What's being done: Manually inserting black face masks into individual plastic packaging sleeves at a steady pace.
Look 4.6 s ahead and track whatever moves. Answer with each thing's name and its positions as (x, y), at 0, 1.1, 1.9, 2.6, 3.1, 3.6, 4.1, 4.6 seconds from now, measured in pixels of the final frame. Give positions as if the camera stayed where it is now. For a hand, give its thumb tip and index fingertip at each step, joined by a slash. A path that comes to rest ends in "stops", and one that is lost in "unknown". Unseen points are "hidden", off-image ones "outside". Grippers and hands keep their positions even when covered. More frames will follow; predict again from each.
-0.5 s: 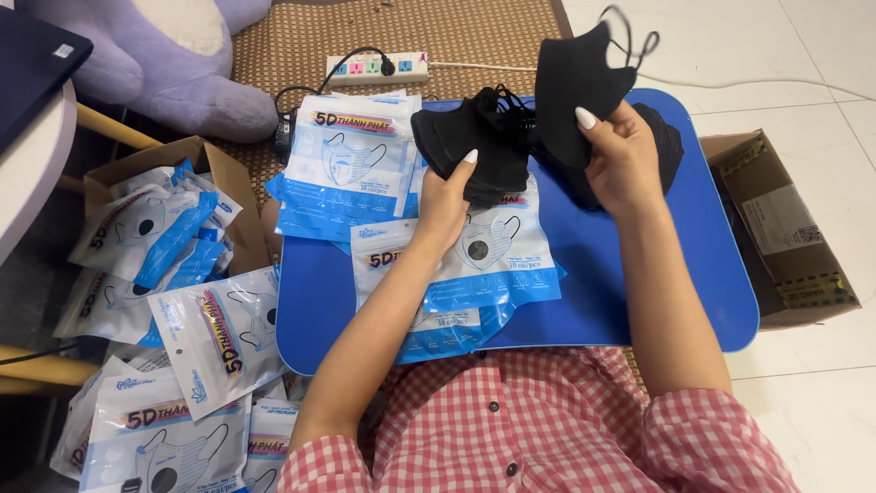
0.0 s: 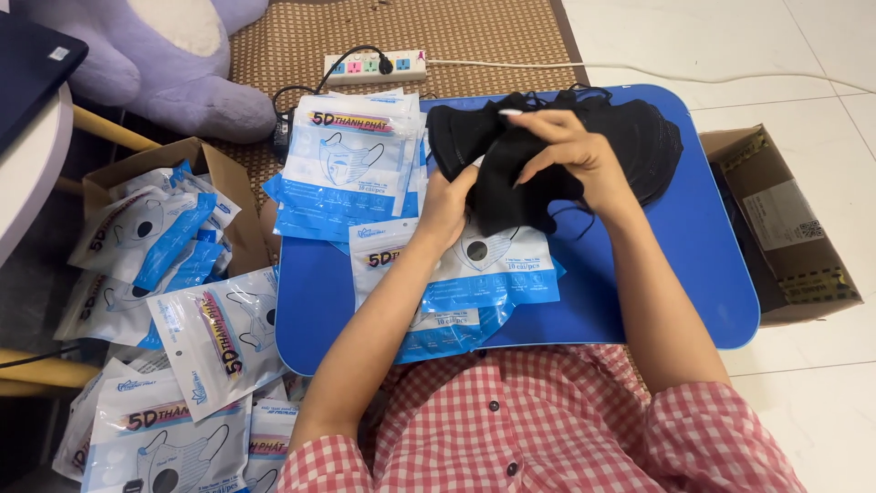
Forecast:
stack of black face masks: (476, 148) (496, 159) (477, 152) (491, 154) (489, 158) (490, 166) (483, 165) (471, 129)
single black face mask: hidden hidden (592, 149) (599, 158) (515, 156) hidden hidden hidden
left hand: (483, 169)/(483, 149) (489, 166)/(495, 156) (470, 155)/(471, 149) (485, 161)/(488, 154) (498, 161)/(492, 155) (484, 150)/(481, 151) (490, 158)/(483, 147) (465, 150)/(470, 149)
right hand: (523, 171)/(519, 172) (525, 97)/(509, 76) (609, 183)/(607, 132) (649, 150)/(642, 143) (510, 153)/(503, 132) (497, 150)/(485, 134) (493, 167)/(498, 117) (516, 162)/(561, 83)

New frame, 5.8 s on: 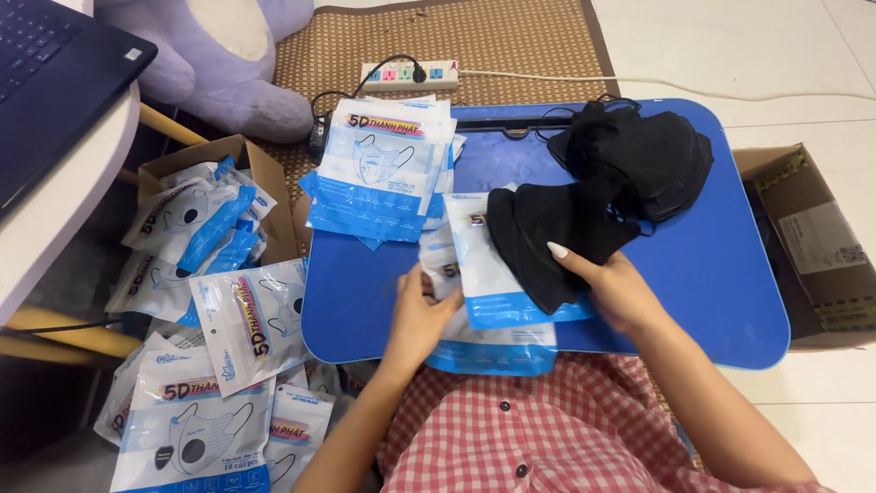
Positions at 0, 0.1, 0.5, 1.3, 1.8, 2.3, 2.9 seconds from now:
stack of black face masks: (561, 236) (570, 231) (581, 207) (546, 152) (523, 202) (521, 202) (544, 177)
white and blue plastic mask sleeve: (509, 260) (511, 250) (498, 204) (161, 297) stops
bunch of white and blue plastic mask sleeves: (486, 308) (495, 302) (498, 293) (254, 370) stops
left hand: (470, 290)/(429, 264) (480, 278)/(445, 252) (493, 240)/(462, 196) (410, 231)/(372, 172) (483, 237)/(485, 202) (491, 236)/(492, 202) (495, 207)/(476, 178)
right hand: (556, 249)/(576, 236) (561, 245)/(581, 236) (568, 234)/(590, 200) (553, 184)/(562, 150) (535, 239)/(540, 188) (535, 236)/(538, 203) (544, 206)/(553, 187)

